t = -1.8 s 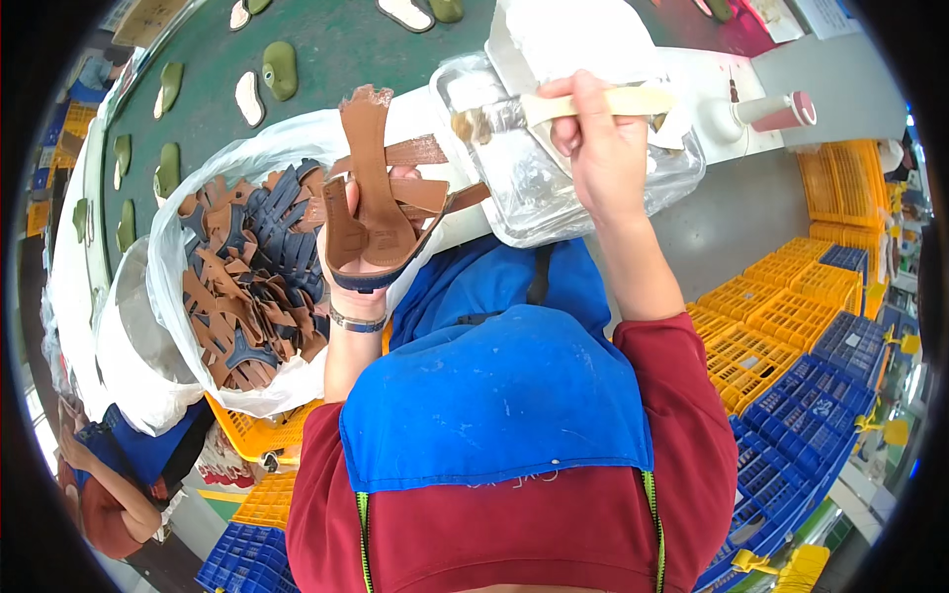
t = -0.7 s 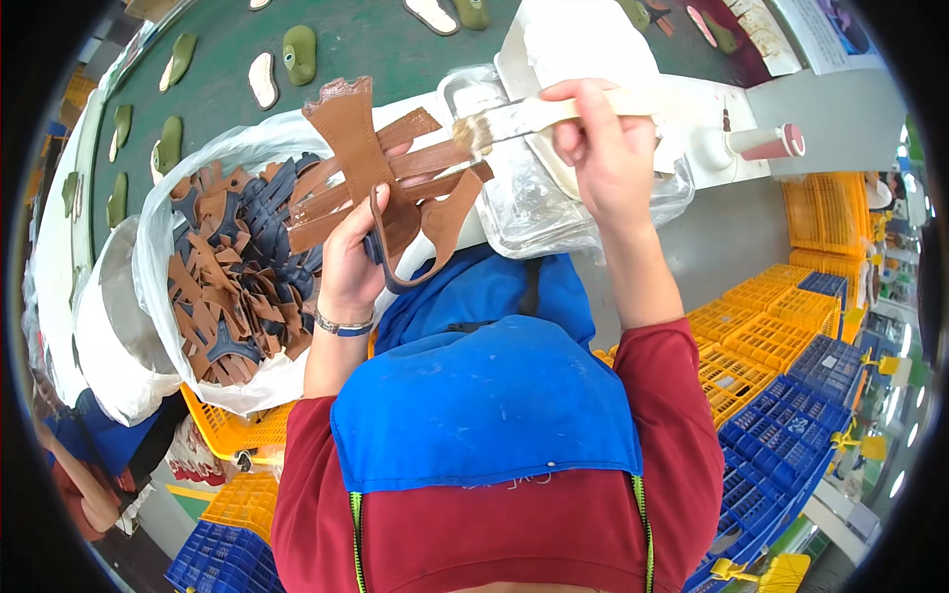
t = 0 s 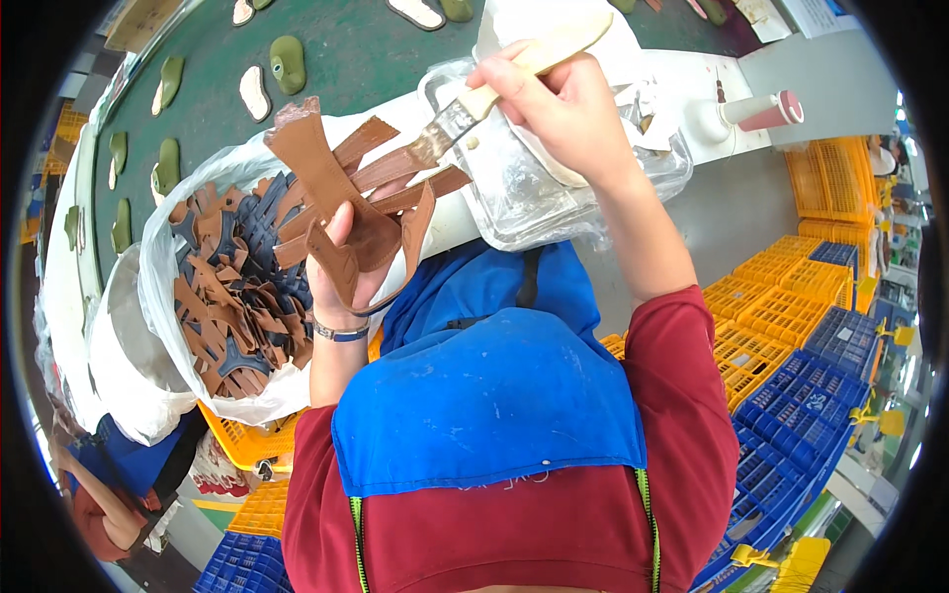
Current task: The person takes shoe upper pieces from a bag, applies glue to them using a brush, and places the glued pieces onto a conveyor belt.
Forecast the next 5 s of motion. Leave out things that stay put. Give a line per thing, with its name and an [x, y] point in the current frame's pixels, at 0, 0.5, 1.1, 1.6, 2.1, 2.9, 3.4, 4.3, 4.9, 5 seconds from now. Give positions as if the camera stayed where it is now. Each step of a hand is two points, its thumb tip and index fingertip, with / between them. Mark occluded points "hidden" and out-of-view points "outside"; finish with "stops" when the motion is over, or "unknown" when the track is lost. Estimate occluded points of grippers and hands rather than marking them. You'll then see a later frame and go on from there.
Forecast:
wooden-handled glue brush: [504, 86] [528, 108] [513, 95] [426, 121] [513, 95] [518, 124] [450, 72] [631, 31] [619, 50] [674, 54]
brown and navy sandal upper: [353, 208] [351, 202] [356, 180] [365, 159] [320, 125] [340, 114] [376, 92] [448, 123] [478, 155] [495, 139]
left hand: [342, 210]/[348, 157] [336, 193]/[386, 150] [354, 181]/[387, 155] [318, 219]/[405, 170] [363, 169]/[339, 141] [393, 160]/[363, 130] [419, 178]/[386, 130] [371, 48]/[380, 39] [460, 72]/[480, 65] [456, 42]/[476, 34]
right hand: [491, 68]/[482, 87] [519, 90]/[501, 108] [493, 104]/[483, 83] [400, 154]/[401, 130] [530, 90]/[500, 80] [483, 119]/[485, 122] [428, 102]/[430, 72] [644, 20]/[600, 10] [601, 30]/[593, 34] [675, 39]/[659, 38]

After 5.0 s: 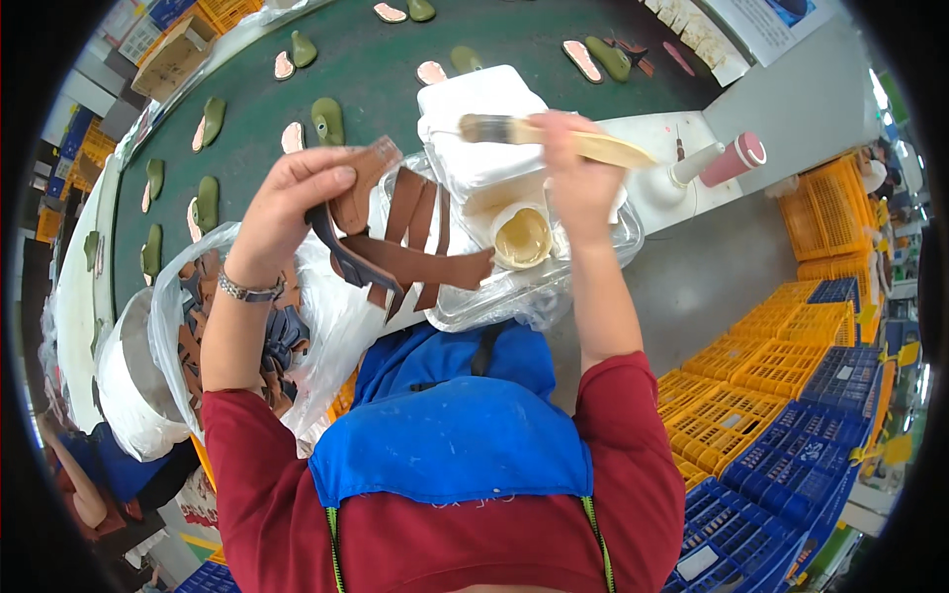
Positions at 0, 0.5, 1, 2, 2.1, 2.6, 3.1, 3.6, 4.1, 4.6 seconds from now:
wooden-handled glue brush: [552, 136] [689, 282] [667, 255] [527, 216] [520, 214] [335, 198] [425, 210] [563, 225] [577, 244] [517, 232]
brown and navy sandal upper: [393, 245] [571, 17] [544, 91] stops
brown and navy sandal upper: hidden hidden hidden [204, 348] [192, 343] [297, 308] [311, 286] [350, 346] [344, 330] [373, 341]
left hand: [348, 172]/[373, 158] outside/[485, 2] [274, 188]/[268, 168] [202, 379]/[202, 386] [182, 375]/[183, 381] [264, 350]/[261, 332] [294, 283]/[310, 275] [332, 320]/[354, 308] [330, 314]/[346, 297] [361, 323]/[384, 304]
right hand: [548, 122]/[537, 123] [706, 274]/[692, 276] [685, 245]/[670, 246] [544, 194]/[523, 199] [527, 181]/[506, 181] [325, 243]/[336, 191] [417, 224]/[410, 192] [551, 215]/[548, 220] [579, 228]/[566, 240] [537, 197]/[504, 214]

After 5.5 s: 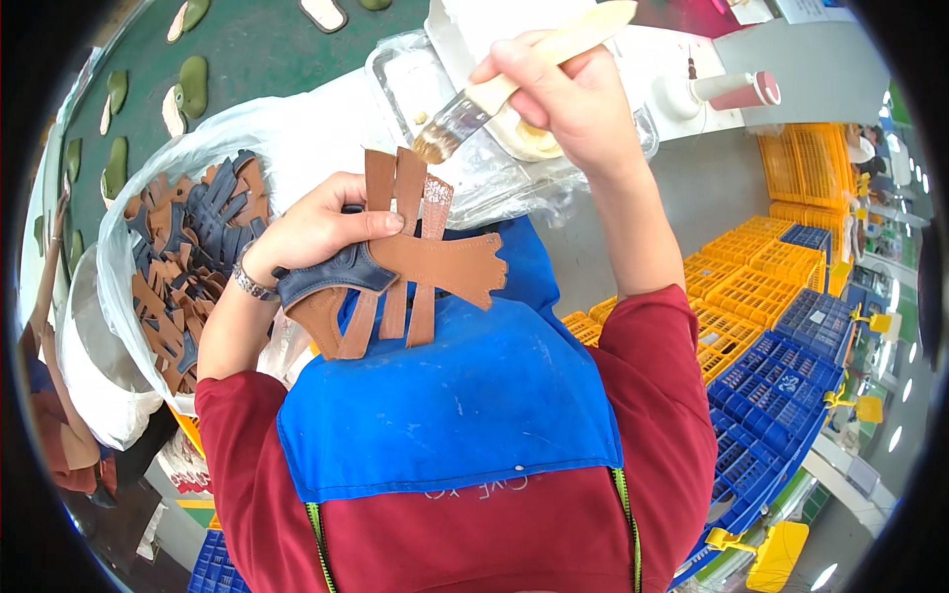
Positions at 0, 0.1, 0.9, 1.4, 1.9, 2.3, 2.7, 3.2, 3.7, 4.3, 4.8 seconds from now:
wooden-handled glue brush: [519, 77] [506, 79] [452, 77] [495, 64] [454, 47] [498, 34] [512, 69] [526, 93] [529, 96] [540, 109] [556, 76]
brown and navy sandal upper: [393, 259] [393, 261] [399, 273] [361, 180] [359, 191] [364, 211] [351, 209] [349, 187] [346, 187] [341, 177] [318, 168]
left hand: [400, 223]/[414, 214] [403, 226]/[416, 219] [410, 242]/[421, 232] [342, 149]/[367, 143] [350, 183]/[367, 150] [345, 204]/[371, 146] [322, 199]/[344, 210] [324, 179]/[357, 122] [316, 180]/[350, 129] [299, 169]/[348, 135] [271, 176]/[315, 118]
right hand: [499, 53]/[479, 77] [475, 68]/[463, 91] [408, 91]/[416, 100] [465, 76]/[474, 41] [431, 54]/[426, 24] [478, 19]/[462, 38] [502, 42]/[483, 59] [538, 64]/[502, 79] [542, 64]/[506, 79] [555, 78]/[524, 94] [563, 74]/[535, 69]

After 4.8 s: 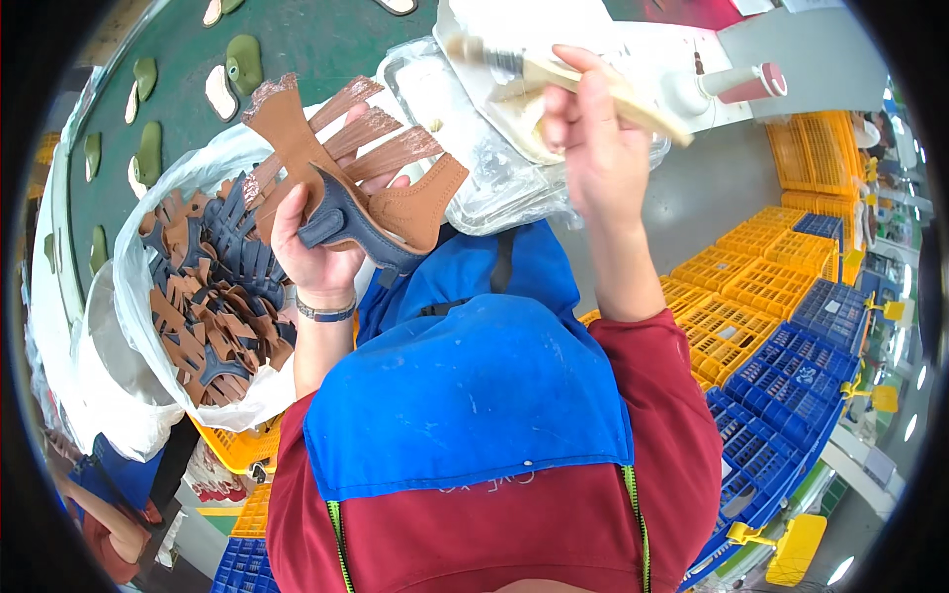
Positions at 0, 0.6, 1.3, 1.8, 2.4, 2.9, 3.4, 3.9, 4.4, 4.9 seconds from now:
wooden-handled glue brush: [571, 82] [455, 125] [551, 91] [614, 57] outside outside [727, 176] [722, 161] [628, 90] [585, 86]
brown and navy sandal upper: [338, 181] [342, 119] [308, 94] [256, 126] [385, 219] [396, 163] outside outside hidden hidden
left hand: [292, 190]/[333, 131] [362, 163]/[356, 129] [338, 150]/[319, 110] [225, 100]/[222, 75] [316, 120]/[348, 87] [293, 78]/[321, 52] outside [250, 85]/[244, 68] [176, 283]/[158, 271] [153, 218]/[147, 217]
right hand: [578, 80]/[550, 76] [428, 138]/[435, 117] [554, 70]/[534, 76] [645, 41]/[610, 43] outside/[443, 3] outside [739, 172]/[727, 169] [727, 158]/[722, 147] [636, 92]/[625, 69] [598, 87]/[581, 71]

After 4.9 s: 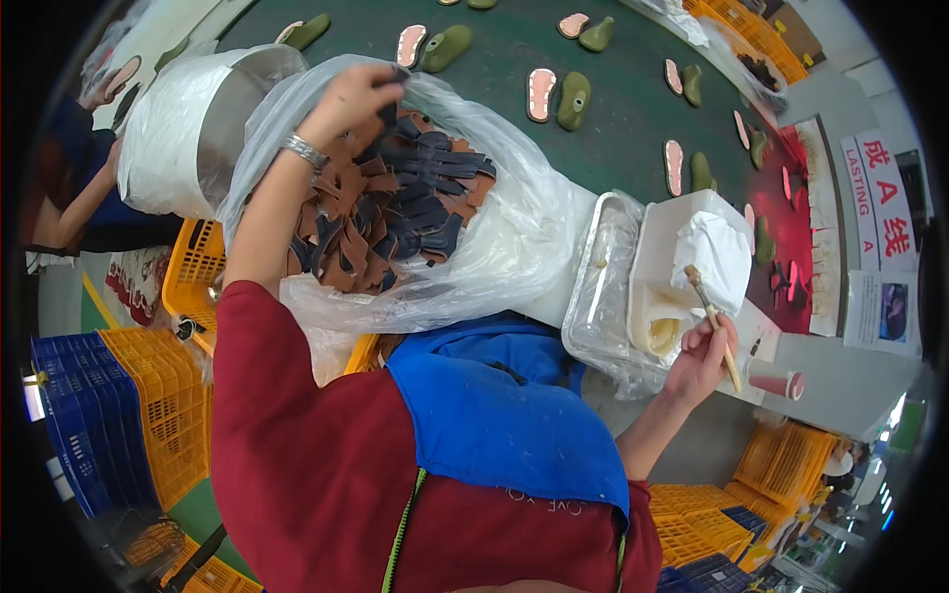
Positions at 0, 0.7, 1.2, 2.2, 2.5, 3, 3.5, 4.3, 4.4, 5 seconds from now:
wooden-handled glue brush: [715, 326] [599, 260] [629, 270] [682, 339] [703, 357] [711, 335] [708, 316] [700, 290] [705, 293] [695, 282]
brown and navy sandal upper: [371, 116] [543, 178] [595, 227] [551, 306] [551, 280] [560, 325] [559, 335] [569, 342] [570, 341] [564, 349]
left hand: [397, 92]/[389, 83] [464, 138]/[478, 135] [554, 227]/[612, 197] [567, 288]/[566, 278] [564, 268]/[564, 247] [587, 318]/[589, 303] [584, 338]/[592, 323] [618, 328]/[606, 336] [619, 326]/[609, 337] [614, 346]/[600, 357]
right hand: [720, 331]/[719, 317] [598, 227]/[575, 219] [629, 228]/[617, 223] [680, 331]/[675, 335] [705, 348]/[695, 349] [732, 329]/[719, 320] [715, 304]/[696, 301] [700, 281]/[687, 277] [714, 278]/[704, 275] [712, 265]/[698, 270]

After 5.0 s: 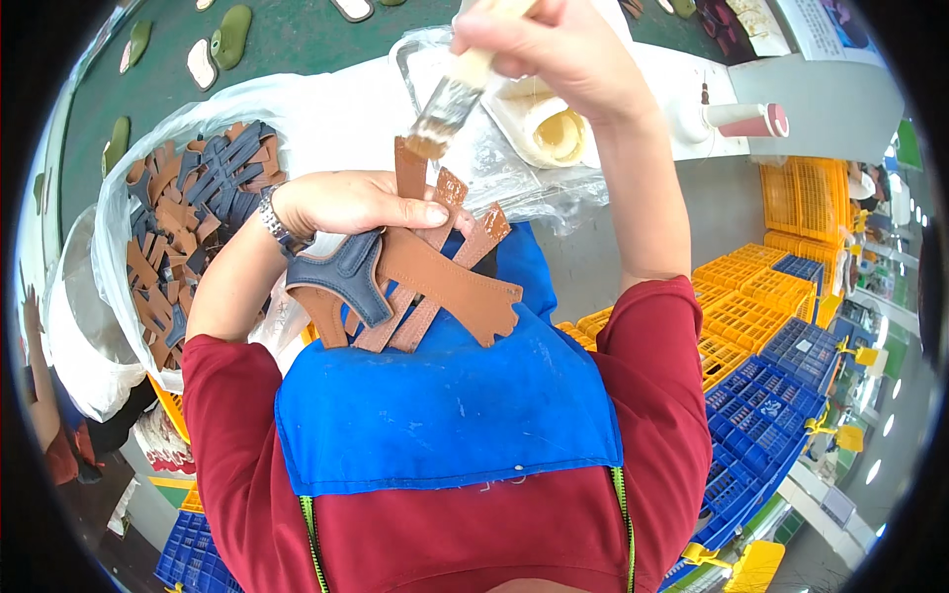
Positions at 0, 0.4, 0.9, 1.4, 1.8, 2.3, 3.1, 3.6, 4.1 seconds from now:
wooden-handled glue brush: [474, 62] [554, 20] [516, 46] [510, 35] [546, 38] [512, 9] [501, 68] [509, 83] [503, 101]
brown and navy sandal upper: [394, 259] [371, 172] [367, 171] [355, 195] [343, 183] [336, 182] [327, 166] [330, 164] [335, 154]
left hand: [449, 214]/[462, 228] [363, 142]/[387, 142] [372, 150]/[400, 130] [348, 180]/[397, 109] [332, 170]/[383, 104] [324, 166]/[346, 147] [315, 157]/[342, 111] [300, 145]/[328, 92] [300, 138]/[332, 83]
right hand: [475, 22]/[469, 44] [549, 17]/[533, 4] [501, 37]/[497, 16] [481, 19]/[475, 36] [542, 10]/[513, 32] outside [490, 43]/[470, 64] [483, 68]/[474, 89] [485, 80]/[475, 99]

